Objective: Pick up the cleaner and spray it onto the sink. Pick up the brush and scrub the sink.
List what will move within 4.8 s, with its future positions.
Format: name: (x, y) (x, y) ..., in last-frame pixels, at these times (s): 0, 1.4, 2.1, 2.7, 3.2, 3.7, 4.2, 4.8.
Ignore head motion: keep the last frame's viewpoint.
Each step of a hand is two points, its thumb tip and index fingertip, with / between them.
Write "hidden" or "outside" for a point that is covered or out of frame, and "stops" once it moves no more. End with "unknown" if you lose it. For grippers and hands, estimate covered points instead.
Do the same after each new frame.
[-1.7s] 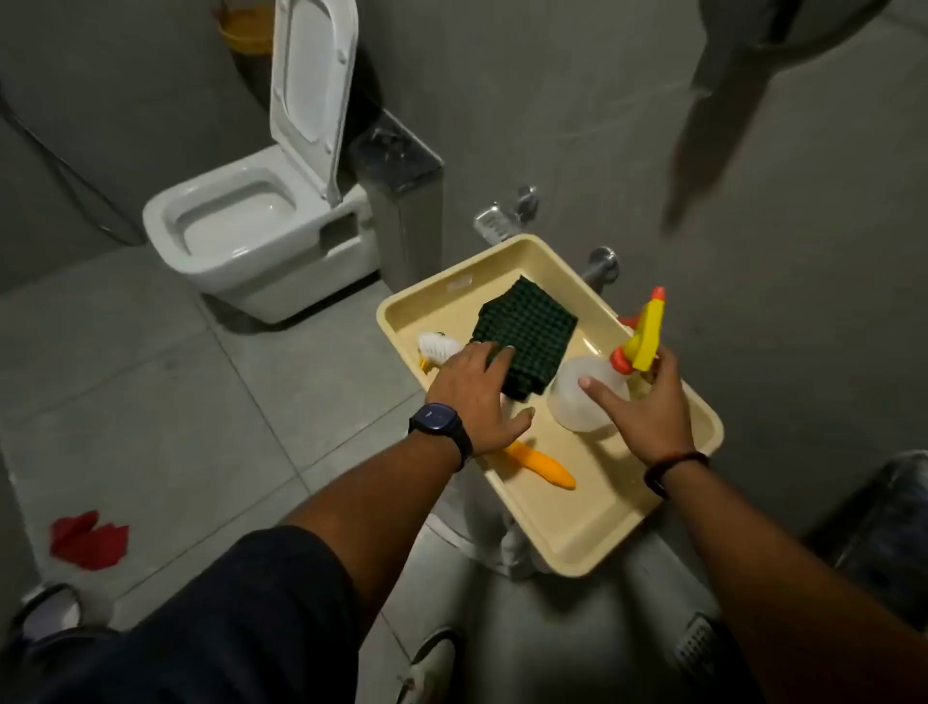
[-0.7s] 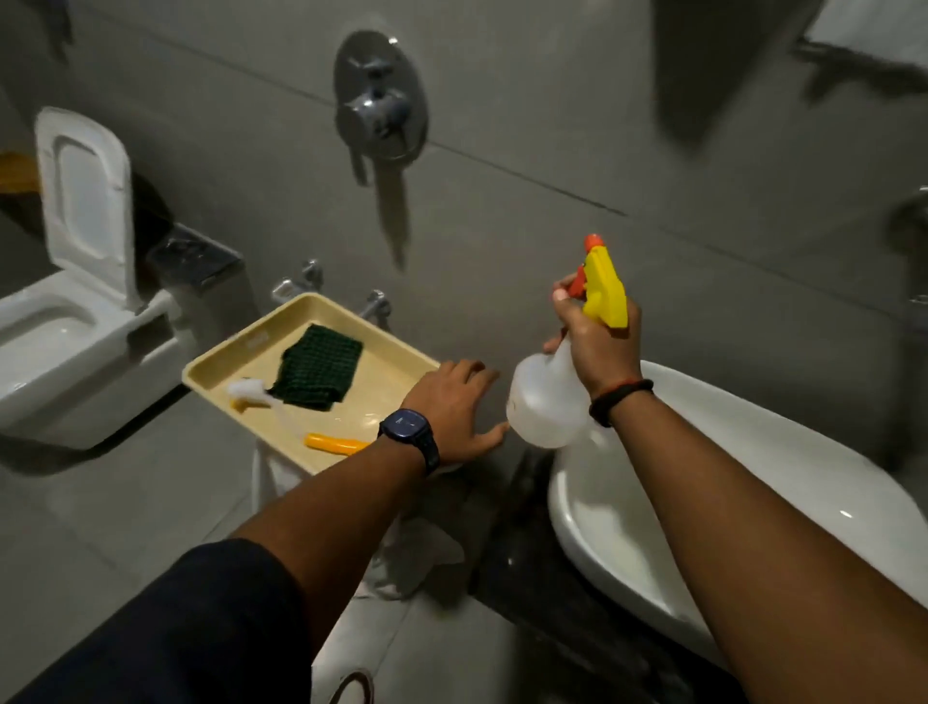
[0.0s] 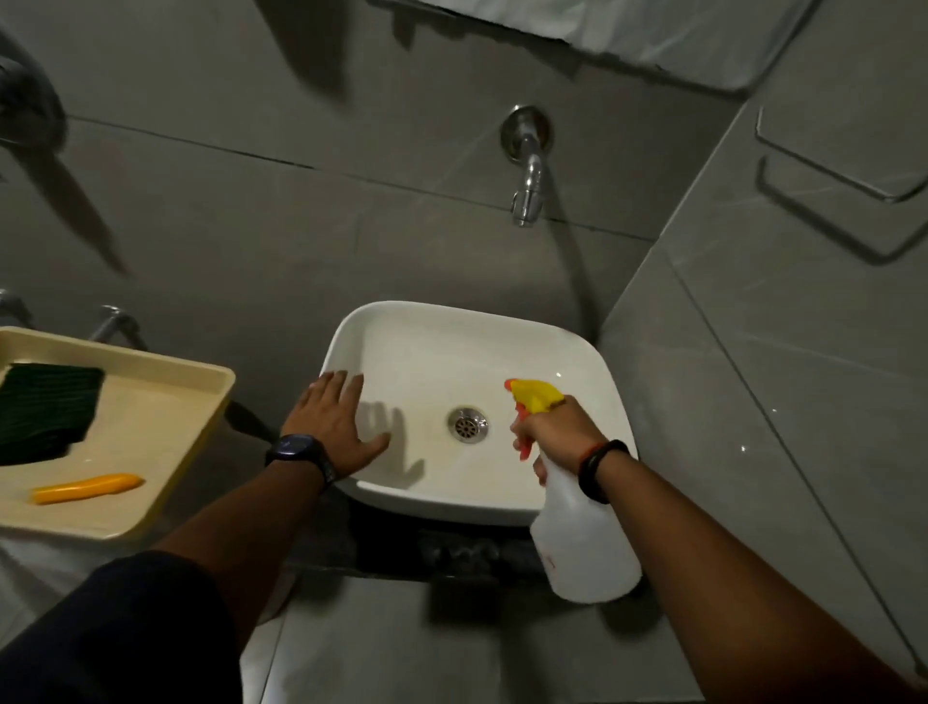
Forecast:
translucent spray bottle with yellow trigger: (576, 515) (566, 515) (465, 444) (152, 381) (128, 392) stops
white scrub brush with orange handle: (41, 494) (41, 494) (41, 494) (41, 494) (41, 494) (27, 487) (117, 403) (513, 443)
left hand: (389, 429)/(358, 370) (394, 433)/(378, 367) (345, 407)/(308, 364) (59, 462)/(26, 415) (25, 460)/outside (14, 456)/outside (100, 389)/(73, 355) (398, 429)/(357, 375)
right hand: (519, 426)/(502, 386) (521, 428)/(514, 426) (413, 352)/(392, 325) (103, 332)/(118, 296) (71, 352)/(121, 335) (71, 494)/(64, 475) (122, 407)/(162, 436) (521, 437)/(542, 459)

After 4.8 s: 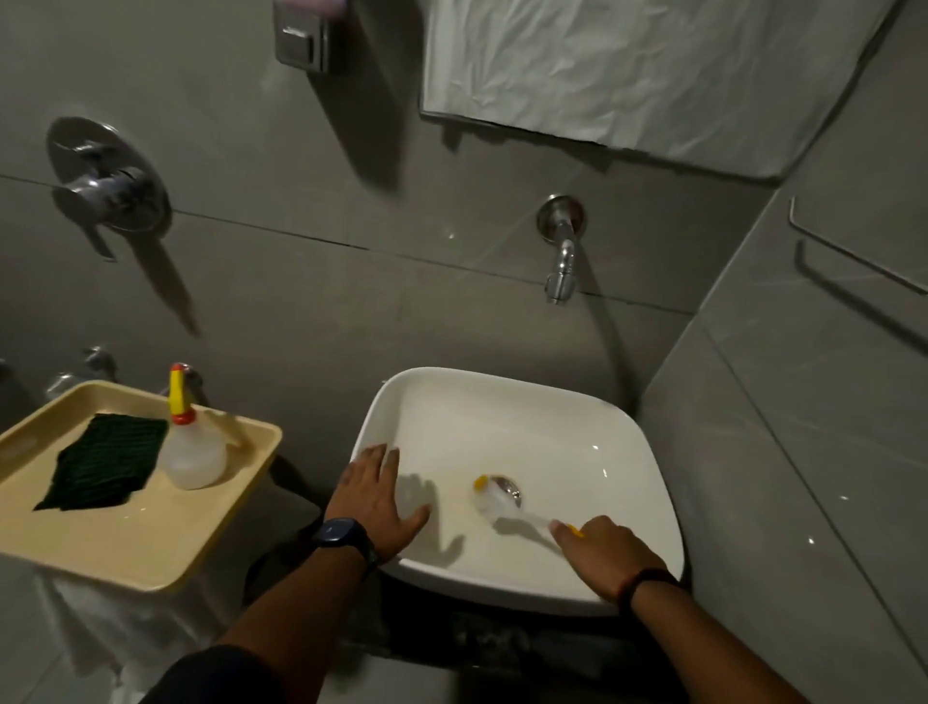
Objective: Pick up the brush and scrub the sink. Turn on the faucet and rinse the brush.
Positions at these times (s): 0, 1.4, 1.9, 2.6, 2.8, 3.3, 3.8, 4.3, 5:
white scrub brush with orange handle: (544, 523) (525, 534) (509, 502) (518, 504) (472, 510) (549, 537) (556, 508) (499, 488) (625, 403)
left hand: (429, 499)/(392, 441) (420, 479)/(397, 427) (415, 477)/(400, 433) (417, 479)/(399, 433) (416, 476)/(398, 433) (413, 479)/(394, 435) (416, 480)/(399, 434) (410, 480)/(397, 446) (548, 270)/(570, 281)
right hand: (553, 517)/(576, 541) (533, 531)/(566, 556) (513, 496)/(537, 532) (519, 500)/(550, 521) (488, 498)/(518, 535) (557, 521)/(599, 545) (562, 495)/(593, 522) (503, 475)/(516, 517) (641, 405)/(636, 459)

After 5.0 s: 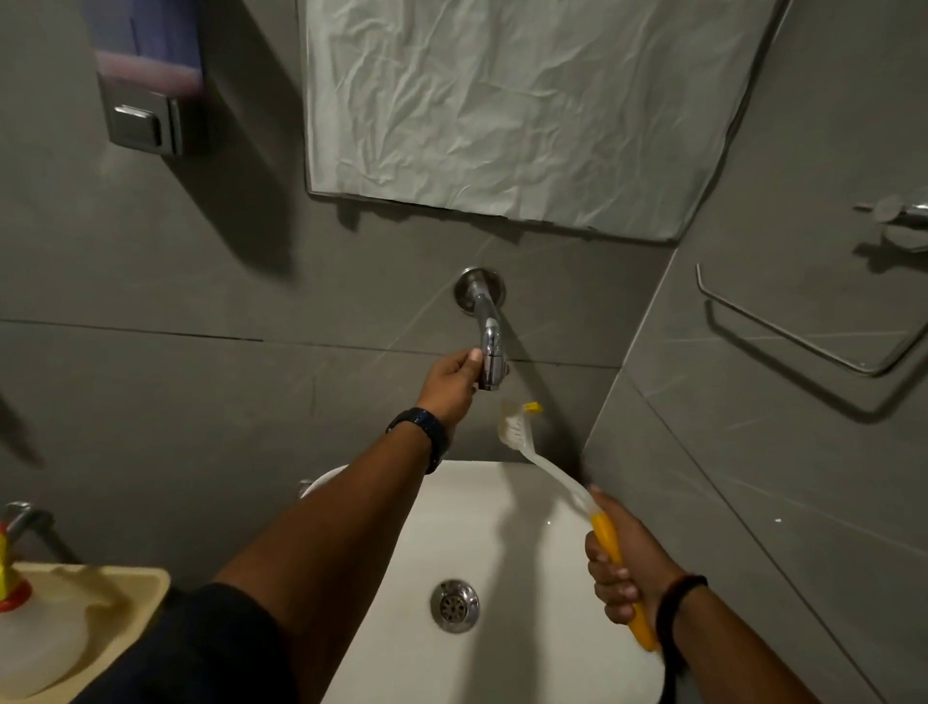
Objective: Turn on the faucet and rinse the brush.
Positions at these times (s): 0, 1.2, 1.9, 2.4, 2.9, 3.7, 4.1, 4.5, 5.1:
white scrub brush with orange handle: (580, 498) (578, 508) (542, 491) (566, 507) (565, 505) (545, 507) (552, 513) (247, 572) outside
left hand: (474, 353)/(500, 363) (509, 359)/(493, 355) (507, 360)/(491, 356) (514, 359)/(486, 361) (509, 386)/(479, 320) (488, 378)/(481, 313) (494, 403)/(462, 340) (93, 584)/(47, 557) outside
right hand: (593, 489)/(602, 561) (582, 487)/(611, 568) (551, 481)/(583, 552) (574, 491)/(591, 571) (572, 501)/(600, 573) (556, 505)/(600, 554) (564, 508)/(591, 575) (250, 597)/(280, 662) outside

